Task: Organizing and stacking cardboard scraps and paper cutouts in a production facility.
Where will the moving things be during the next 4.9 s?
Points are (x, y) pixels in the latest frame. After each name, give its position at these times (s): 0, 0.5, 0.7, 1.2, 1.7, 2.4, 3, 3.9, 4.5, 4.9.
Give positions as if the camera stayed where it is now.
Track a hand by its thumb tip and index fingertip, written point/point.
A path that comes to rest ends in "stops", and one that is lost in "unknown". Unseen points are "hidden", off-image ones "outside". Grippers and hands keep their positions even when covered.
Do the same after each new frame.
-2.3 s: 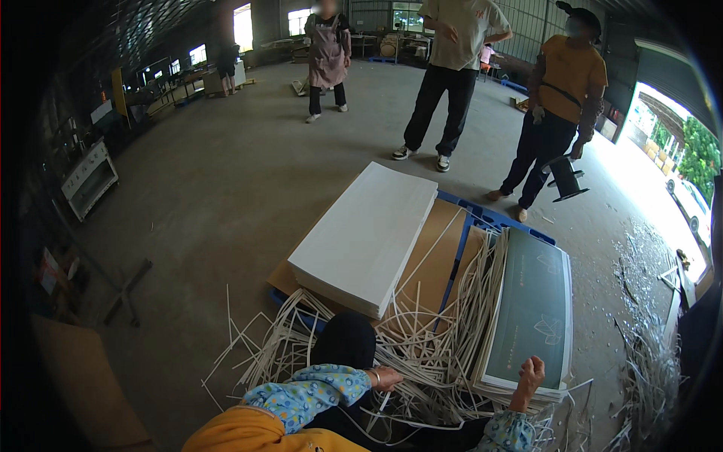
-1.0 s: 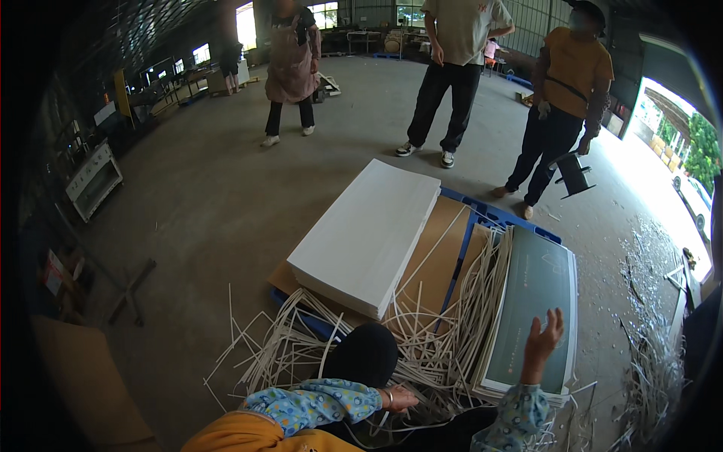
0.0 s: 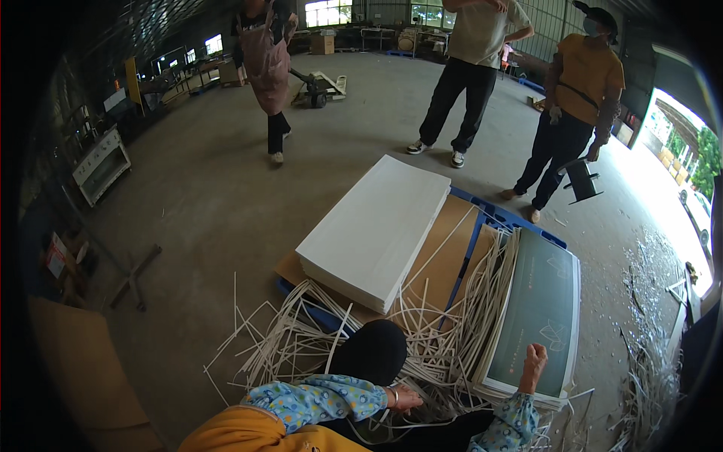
right hand: (531, 346)/(532, 346) (531, 347)/(531, 347) (530, 346)/(530, 346) (528, 344)/(528, 343) (529, 352)/(530, 352) (528, 363)/(528, 364) (510, 372)/(512, 376) (508, 384)/(507, 387) stops

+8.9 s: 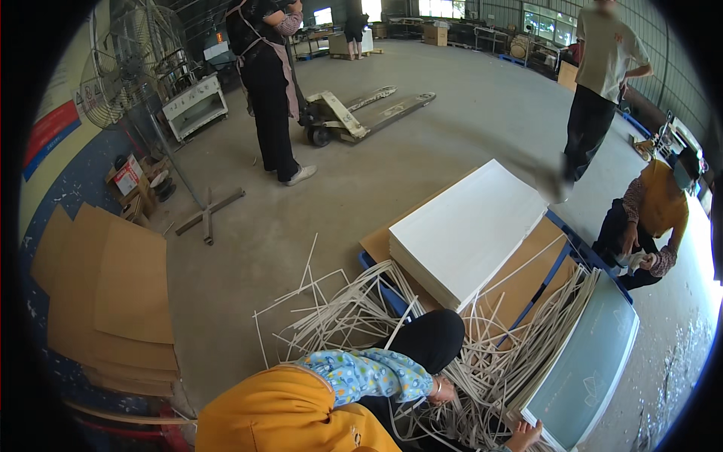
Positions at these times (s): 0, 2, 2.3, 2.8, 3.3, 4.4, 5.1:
bundle of green printed cardboard sheets: (587, 359) (547, 419) (543, 425) (542, 425) (582, 364) (550, 357) (552, 357)
left hand: (437, 402)/(444, 399) (536, 384)/(532, 396) (527, 389)/(523, 399) (537, 390)/(533, 402) (552, 409)/(545, 405) (493, 362)/(487, 361) (475, 418)/(509, 399)
right hand: (542, 426)/(537, 423) (543, 427)/(540, 425) (540, 425)/(539, 425) (541, 428)/(540, 428) (537, 446)/(538, 441) (528, 446)/(519, 446) (531, 431)/(530, 427)

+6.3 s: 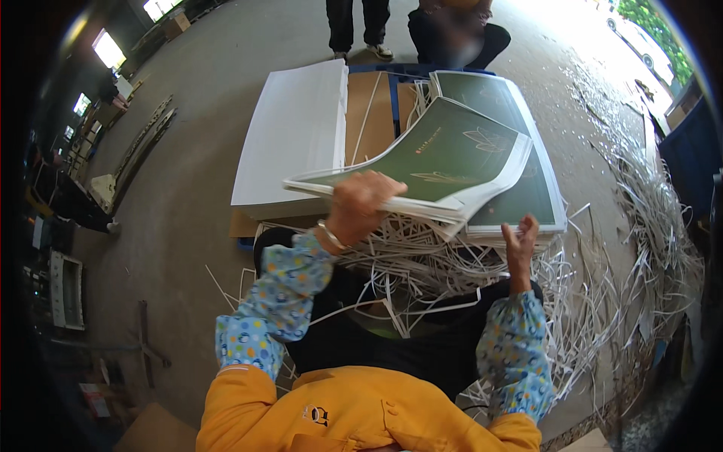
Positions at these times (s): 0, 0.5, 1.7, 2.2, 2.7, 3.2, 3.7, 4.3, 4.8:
bundle of green printed cardboard sheets: (441, 164) (285, 165) (291, 244) (289, 235) (300, 239) (318, 244) stops
left hand: (398, 200)/(400, 188) (152, 179)/(148, 166) (216, 241)/(212, 232) (214, 236)/(209, 228) (188, 245)/(177, 239) (266, 178)/(264, 178) (301, 235)/(291, 237) (299, 239)/(291, 243) (298, 240)/(290, 245)
right hand: (504, 225)/(523, 215) (473, 177)/(474, 173) (374, 223)/(388, 217) (370, 223)/(383, 216) (362, 230)/(373, 225) (365, 239)/(375, 232) (369, 237)/(374, 233) (368, 242)/(375, 238) (366, 245)/(374, 239)

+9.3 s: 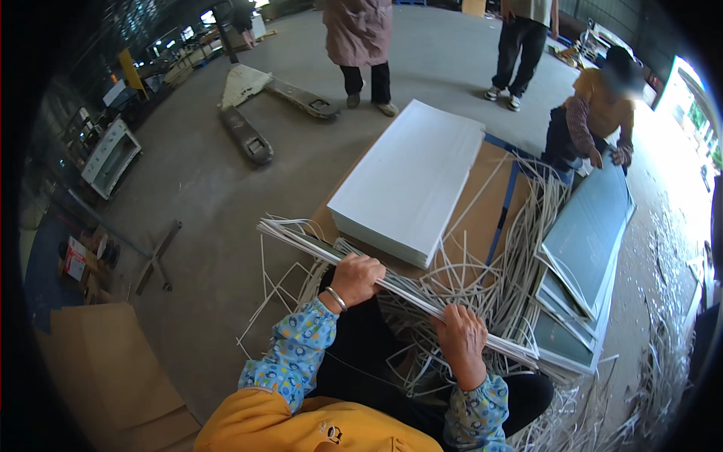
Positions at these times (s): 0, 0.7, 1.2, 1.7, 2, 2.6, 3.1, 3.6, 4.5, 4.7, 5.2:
bundle of green printed cardboard sheets: (404, 292) (415, 299) (423, 301) (474, 323) (477, 319) (477, 322) (444, 308) (414, 298) stops
left hand: (383, 283)/(377, 279) (359, 267)/(359, 263) (372, 254)/(360, 249) (418, 274)/(404, 270) (424, 273)/(421, 272) (447, 289)/(443, 291) (450, 296)/(446, 299) (357, 243)/(354, 240) (358, 253)/(356, 244) stops
right hand: (439, 321)/(453, 321) (500, 356)/(506, 354) (493, 369)/(501, 374) (539, 362)/(548, 364) (559, 361)/(565, 364) (568, 364)/(571, 367) (508, 343)/(511, 343) (463, 324)/(471, 328) (460, 328)/(470, 331) stops

